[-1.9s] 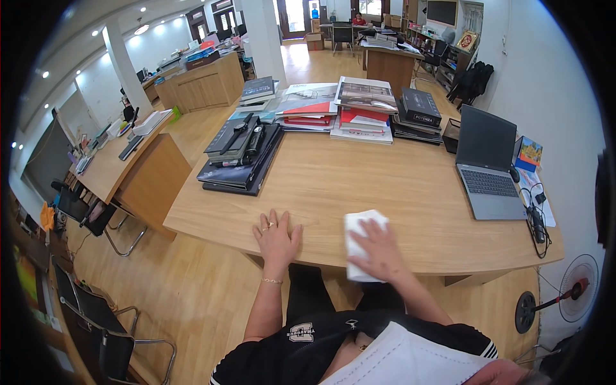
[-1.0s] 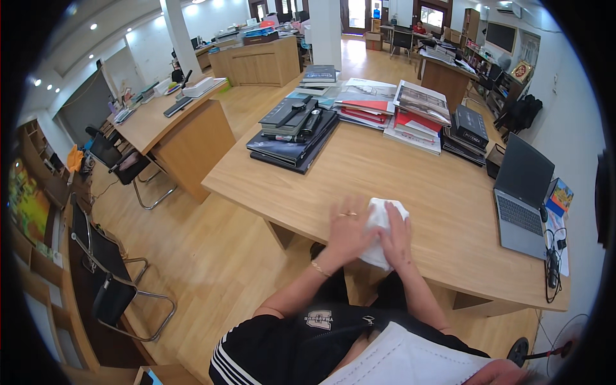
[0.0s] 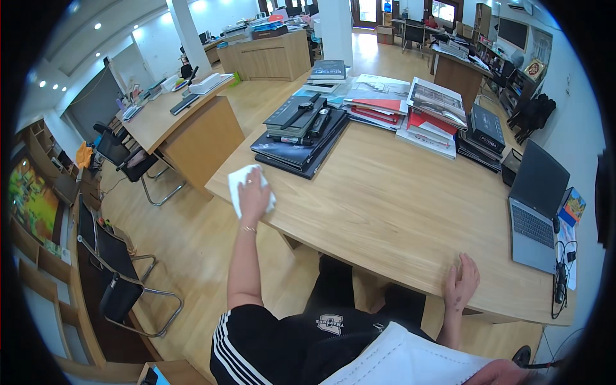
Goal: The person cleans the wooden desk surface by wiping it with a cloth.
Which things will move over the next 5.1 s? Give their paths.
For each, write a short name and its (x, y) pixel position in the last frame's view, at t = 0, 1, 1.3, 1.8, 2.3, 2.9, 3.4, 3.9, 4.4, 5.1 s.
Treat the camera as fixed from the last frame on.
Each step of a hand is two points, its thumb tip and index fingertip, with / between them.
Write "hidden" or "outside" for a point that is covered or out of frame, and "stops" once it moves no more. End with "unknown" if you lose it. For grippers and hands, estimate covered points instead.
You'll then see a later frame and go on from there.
white folded cloth: (250, 192) (403, 223) (439, 243) (329, 174) (456, 226) (397, 193) (370, 163) (481, 237) (427, 199) (384, 222)
left hand: (269, 187)/(256, 168) (423, 250)/(425, 218) (447, 270)/(461, 243) (355, 185)/(348, 160) (468, 256)/(476, 228) (418, 213)/(420, 187) (395, 173)/(387, 151) (488, 265)/(497, 243) (443, 220)/(447, 196) (402, 246)/(404, 216)
right hand: (454, 269)/(463, 255) (452, 269)/(459, 258) (471, 273)/(479, 262) (498, 283)/(505, 278) (497, 282)/(504, 278) (499, 287)/(504, 281) (499, 290)/(501, 284) stops

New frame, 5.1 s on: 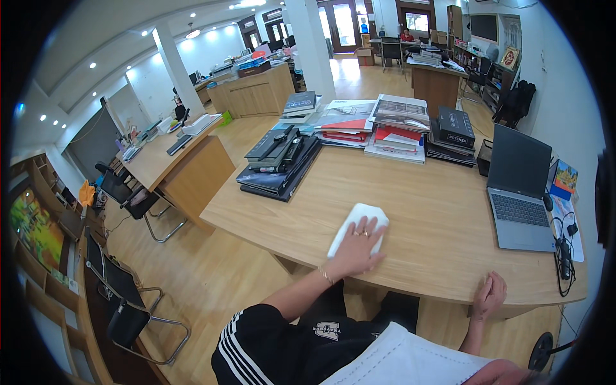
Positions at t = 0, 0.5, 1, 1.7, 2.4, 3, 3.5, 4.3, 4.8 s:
white folded cloth: (359, 232) (285, 232) (245, 222) (383, 242) (315, 230) (376, 236) (459, 264) (344, 237) (344, 229)
left hand: (380, 252)/(379, 224) (310, 239)/(299, 216) (269, 217)/(251, 203) (404, 265)/(402, 233) (346, 246)/(338, 218) (402, 261)/(397, 229) (467, 300)/(479, 269) (370, 258)/(365, 227) (374, 248)/(362, 217)

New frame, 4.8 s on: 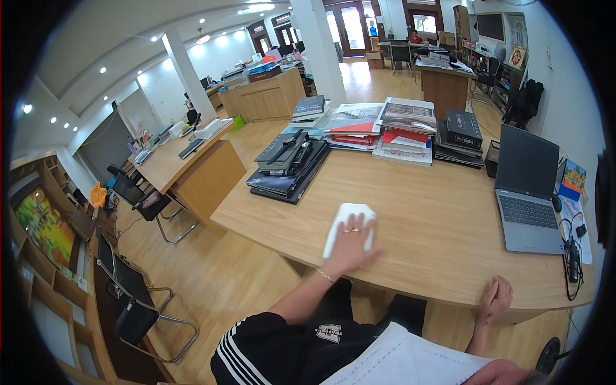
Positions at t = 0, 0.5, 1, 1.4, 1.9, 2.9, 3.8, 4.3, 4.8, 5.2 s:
white folded cloth: (350, 231) (421, 261) (348, 233) (321, 227) (405, 242) (332, 221) (387, 248) stops
left hand: (380, 250)/(369, 220) (437, 298)/(445, 263) (375, 253)/(369, 223) (353, 237)/(338, 212) (427, 275)/(428, 239) (363, 240)/(354, 211) (409, 279)/(409, 244) unknown

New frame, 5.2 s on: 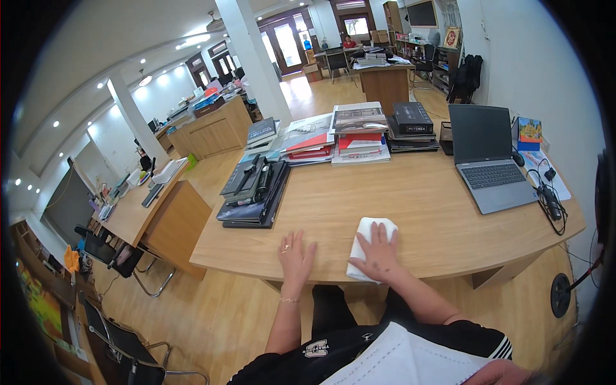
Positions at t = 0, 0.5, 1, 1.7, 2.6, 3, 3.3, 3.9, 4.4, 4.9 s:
white folded cloth: (372, 249) (384, 251) (472, 243) (510, 233) (401, 244) (400, 241) (439, 214) (358, 225) (336, 235) (435, 192)
right hand: (351, 258)/(361, 232) (364, 263)/(372, 236) (457, 245)/(470, 227) (499, 226)/(512, 218) (382, 255)/(395, 228) (382, 255)/(389, 229) (423, 219)/(431, 201) (342, 237)/(346, 214) (324, 250)/(323, 227) (418, 192)/(427, 180)

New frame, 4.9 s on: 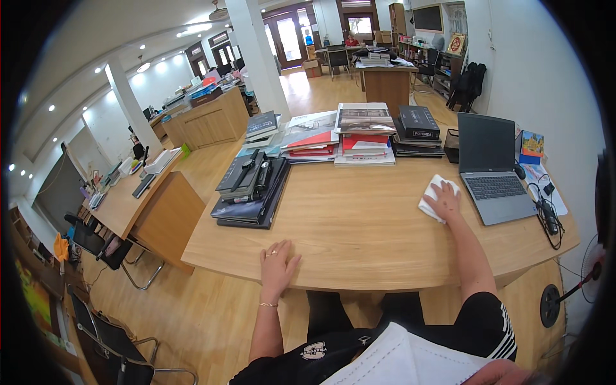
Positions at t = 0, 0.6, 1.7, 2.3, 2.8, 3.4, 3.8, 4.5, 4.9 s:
white folded cloth: (439, 198) (348, 197) (431, 202) (365, 224) (318, 251) (464, 256) (501, 247) (429, 249) (367, 263)
left hand: (300, 257)/(290, 242) (295, 251)/(282, 243) stops
right hand: (422, 198)/(431, 185) (331, 202)/(340, 186) (415, 204)/(423, 190) (349, 235)/(354, 213) (306, 267)/(303, 242) (451, 263)/(458, 242) (490, 245)/(500, 233) (414, 253)/(426, 233) (352, 276)/(356, 251)

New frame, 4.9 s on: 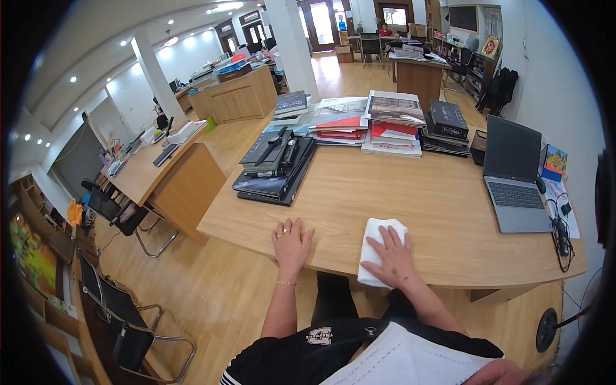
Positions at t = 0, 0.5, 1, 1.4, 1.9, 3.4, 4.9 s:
white folded cloth: (383, 252) (464, 239) (390, 203) (320, 219) (431, 190) (370, 208) (369, 249)
right hand: (367, 264)/(373, 239) (449, 244)/(458, 225) (372, 210)/(380, 191) (308, 231)/(309, 210) (415, 192)/(423, 179) (356, 220)/(357, 199) (354, 261)/(360, 236)

